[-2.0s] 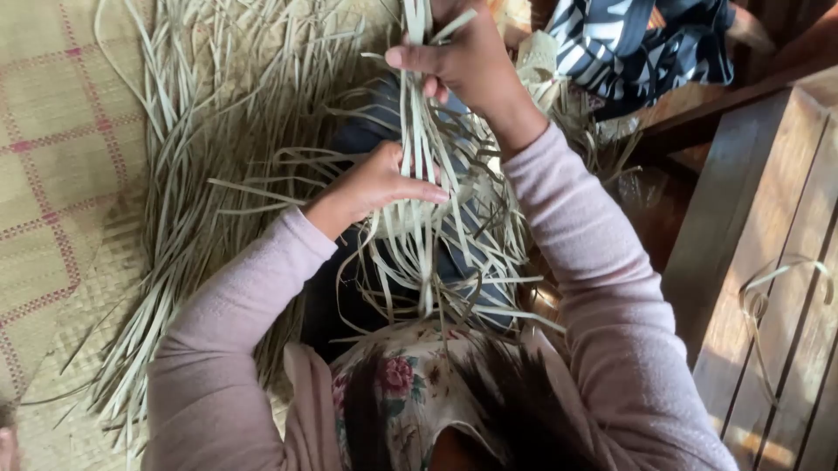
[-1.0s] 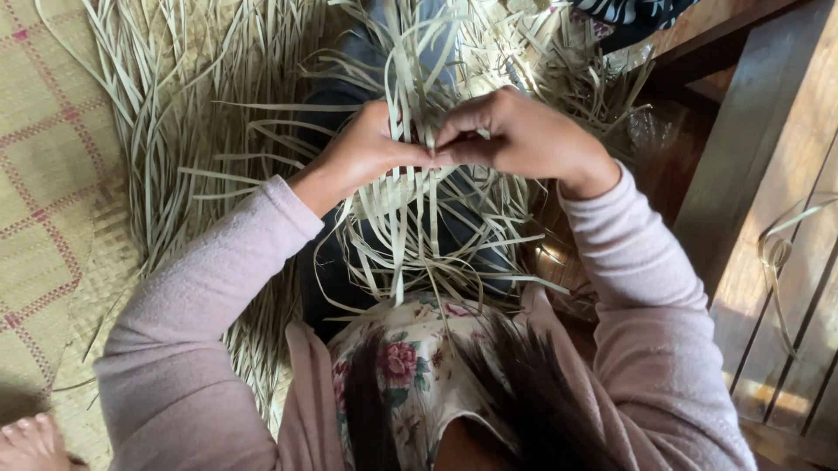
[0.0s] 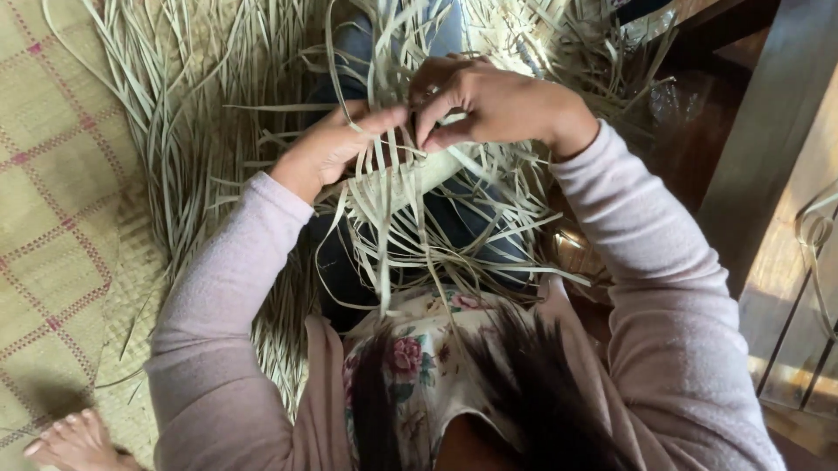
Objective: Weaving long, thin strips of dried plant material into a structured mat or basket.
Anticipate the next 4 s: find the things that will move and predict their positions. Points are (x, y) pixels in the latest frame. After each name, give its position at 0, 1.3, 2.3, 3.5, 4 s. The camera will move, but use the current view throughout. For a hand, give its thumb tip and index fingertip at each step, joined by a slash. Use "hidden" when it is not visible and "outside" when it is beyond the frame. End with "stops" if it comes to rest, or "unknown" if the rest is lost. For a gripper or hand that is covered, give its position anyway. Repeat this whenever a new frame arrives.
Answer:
partly woven straw basket with loose strips: (416, 164) (416, 190) (421, 196) (418, 186) (421, 180)
left hand: (401, 118)/(393, 116) (412, 193)/(391, 183) (387, 207)/(374, 207) (368, 194)/(371, 195) (383, 203)/(380, 207)
right hand: (432, 156)/(421, 148) (448, 198)/(432, 188) (437, 200)/(422, 188) (456, 170)/(453, 164) (477, 167)/(470, 159)

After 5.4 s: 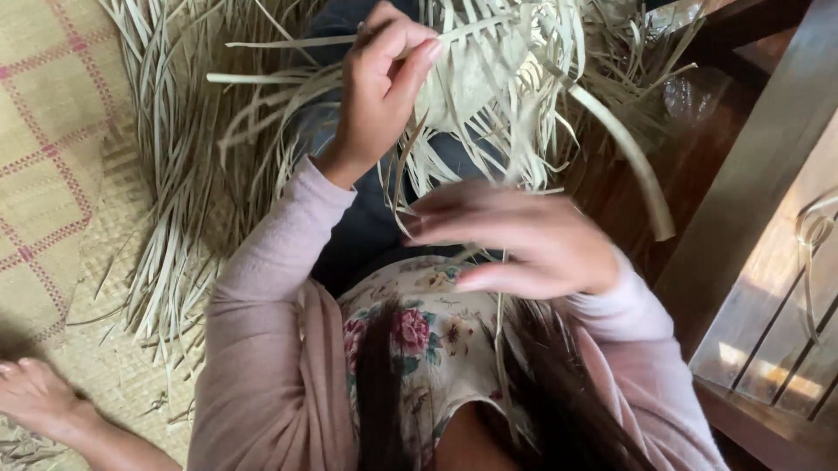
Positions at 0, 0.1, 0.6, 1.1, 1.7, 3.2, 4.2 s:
partly woven straw basket with loose strips: (474, 79) (480, 76) (471, 82) (475, 96) (481, 104) (477, 100) (473, 88)
left hand: (435, 46)/(434, 54) (442, 46)/(440, 50) (417, 121)/(418, 121) (456, 156)/(458, 152) (462, 153)/(463, 158) (461, 141)/(462, 148) (464, 152)/(457, 157)
right hand: (455, 285)/(418, 239) (394, 284)/(353, 238) (434, 204)/(405, 153) outside (475, 134)/(493, 129) (458, 173)/(459, 163) (478, 134)/(481, 128)

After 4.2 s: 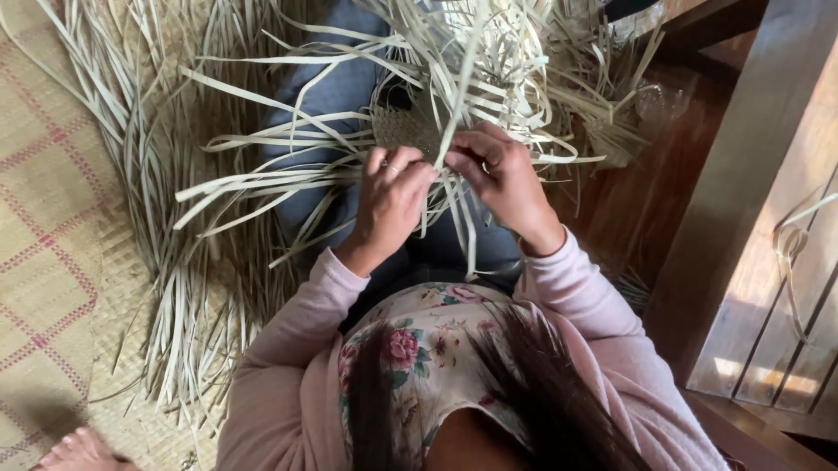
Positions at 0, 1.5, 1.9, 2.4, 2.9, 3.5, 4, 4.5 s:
partly woven straw basket with loose strips: (435, 115) (434, 128) (436, 125) (443, 122) (444, 122) (449, 122) (452, 122) (457, 121)
left hand: (437, 173)/(432, 178) (437, 176)/(432, 181) (421, 165)/(420, 179) (424, 170)/(428, 173) (442, 172)/(444, 180) (431, 164)/(435, 172) (436, 159)/(442, 168) (422, 170)/(425, 180)
right hand: (444, 156)/(447, 150) (435, 175)/(448, 155) (454, 188)/(444, 186) (451, 167)/(441, 161) (457, 153)/(463, 152) (441, 183)/(446, 185) (441, 163)/(438, 158) (449, 169)/(463, 169)

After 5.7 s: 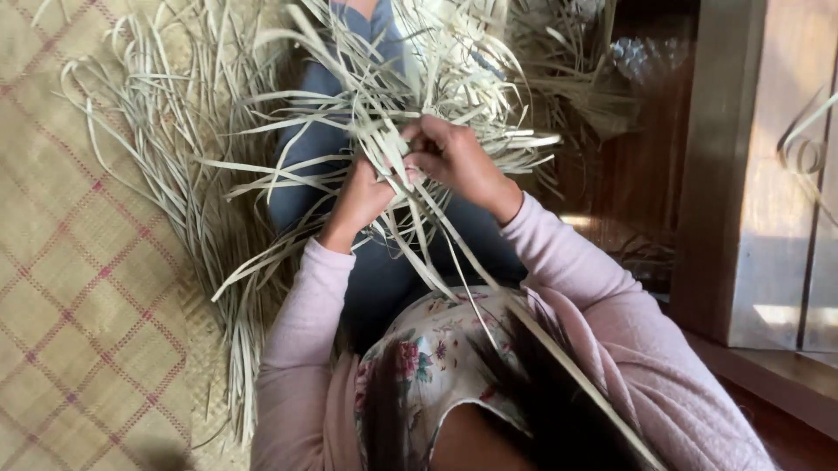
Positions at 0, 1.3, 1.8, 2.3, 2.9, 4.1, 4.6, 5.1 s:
partly woven straw basket with loose strips: (412, 120) (406, 143) (396, 146) (396, 141) (374, 158) (374, 159) (371, 159) (366, 159)
left hand: (415, 177)/(418, 164) (416, 147)/(384, 145) (418, 174)/(414, 182) (403, 161)/(400, 142) unknown
right hand: (406, 160)/(408, 140) (438, 243)/(400, 218) (423, 179)/(418, 168) (421, 175)/(425, 166) (403, 197)/(395, 185) (371, 218)/(367, 186) (385, 210)/(367, 199) (365, 215)/(346, 198)

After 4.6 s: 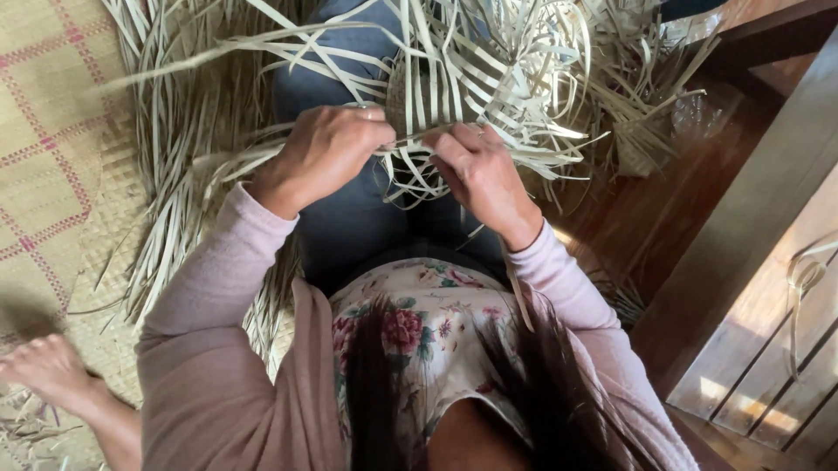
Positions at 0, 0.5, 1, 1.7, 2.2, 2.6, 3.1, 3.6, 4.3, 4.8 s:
partly woven straw basket with loose strips: (445, 98) (443, 97) (456, 93) (441, 94) (441, 89) (448, 92) (446, 97) (456, 96) (459, 102) (460, 108)
left hand: (374, 137)/(371, 149) (376, 138)/(382, 135) (390, 105)/(396, 119) (384, 127)/(393, 111) (400, 141)/(407, 114) (383, 141)/(388, 142) (400, 146)/(405, 140) (429, 152)/(427, 148) (432, 158)/(432, 154) (432, 154)/(434, 165)
right hand: (435, 160)/(425, 140) (418, 156)/(409, 128) (430, 152)/(412, 128) (417, 131)/(412, 140) (412, 137)/(423, 146) (411, 171)/(411, 172) (443, 156)/(460, 120) (501, 138)/(494, 135) (449, 113)/(456, 120) (432, 194)/(433, 190)

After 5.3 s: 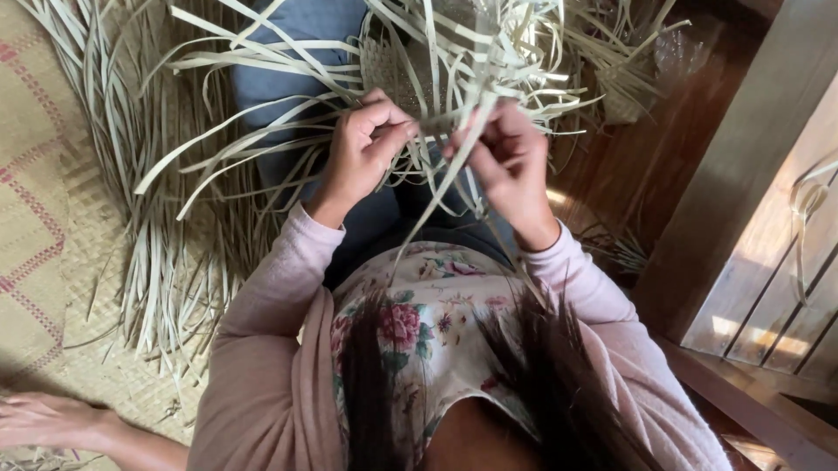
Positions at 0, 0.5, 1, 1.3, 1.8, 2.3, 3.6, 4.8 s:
partly woven straw basket with loose strips: (422, 81) (435, 75) (440, 72) (438, 73) (440, 74) (443, 72) (439, 77) (441, 80)
left hand: (417, 127)/(413, 138) (438, 142)/(427, 149) (442, 136)/(430, 148) (422, 119)/(415, 133) (436, 125)/(423, 139) (447, 133)/(431, 140) (445, 137)/(434, 141) (444, 121)/(436, 140)
right hand: (456, 140)/(464, 136) (450, 125)/(452, 147) (442, 113)/(460, 129) (431, 156)/(435, 161) (450, 143)/(465, 158) (475, 116)/(470, 116) (460, 144)/(460, 150) (454, 173)/(456, 168)

